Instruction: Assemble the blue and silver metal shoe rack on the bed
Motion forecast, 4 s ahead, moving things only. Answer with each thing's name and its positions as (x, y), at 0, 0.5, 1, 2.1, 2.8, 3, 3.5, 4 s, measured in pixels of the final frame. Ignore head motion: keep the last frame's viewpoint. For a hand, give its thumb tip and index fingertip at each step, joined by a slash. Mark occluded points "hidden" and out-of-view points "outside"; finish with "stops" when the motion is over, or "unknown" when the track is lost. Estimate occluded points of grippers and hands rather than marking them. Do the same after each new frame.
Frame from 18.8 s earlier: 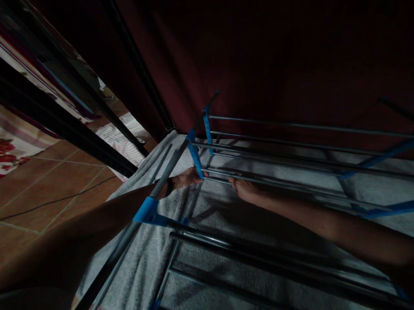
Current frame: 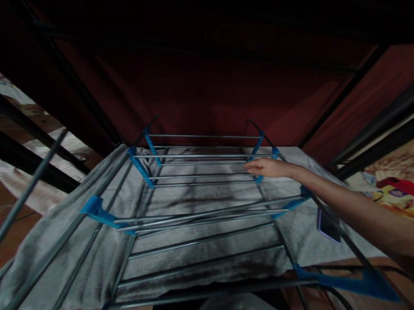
blue and silver metal shoe rack: (207, 202) (207, 202) (207, 201) (206, 202) (207, 201) (209, 201) (215, 205) (215, 203)
silver metal rod: hidden hidden (134, 191) (184, 177) (189, 175) (190, 175) (199, 173) (200, 172)
right hand: (248, 172)/(241, 170) (281, 162)/(275, 157) (288, 159)/(283, 159) (272, 170)/(266, 165) (273, 172)/(266, 164) (273, 172)/(267, 164) (272, 173)/(269, 167) (273, 173)/(270, 169)

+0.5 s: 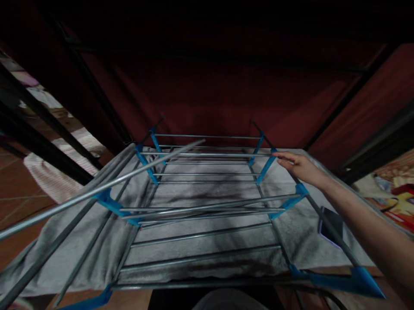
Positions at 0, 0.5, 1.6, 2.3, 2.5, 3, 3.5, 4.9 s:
blue and silver metal shoe rack: (206, 198) (207, 198) (205, 199) (206, 198) (208, 198) (214, 202) stops
silver metal rod: hidden (138, 181) (185, 173) (190, 172) (191, 172) (199, 170) (200, 169) (205, 170)
right hand: (278, 161)/(273, 157) (287, 160)/(283, 160) (272, 170)/(266, 165) (272, 172)/(266, 165) (272, 172)/(267, 165) (271, 173)/(269, 167) (272, 173)/(270, 169) (196, 171)/(193, 172)

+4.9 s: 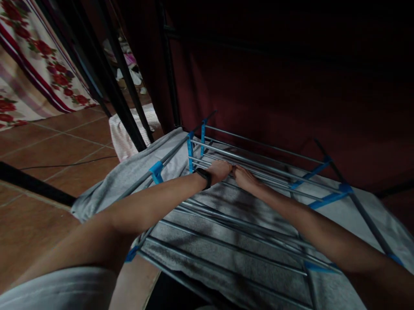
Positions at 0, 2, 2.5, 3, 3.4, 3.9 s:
blue and silver metal shoe rack: (243, 211) hidden hidden (234, 194) stops
silver metal rod: (243, 176) (235, 171) stops
right hand: (233, 174)/(228, 173) (222, 170)/(216, 167) (192, 159)/(191, 157) (191, 160)/(189, 157) (189, 157)/(191, 155) (187, 157)/(191, 156)

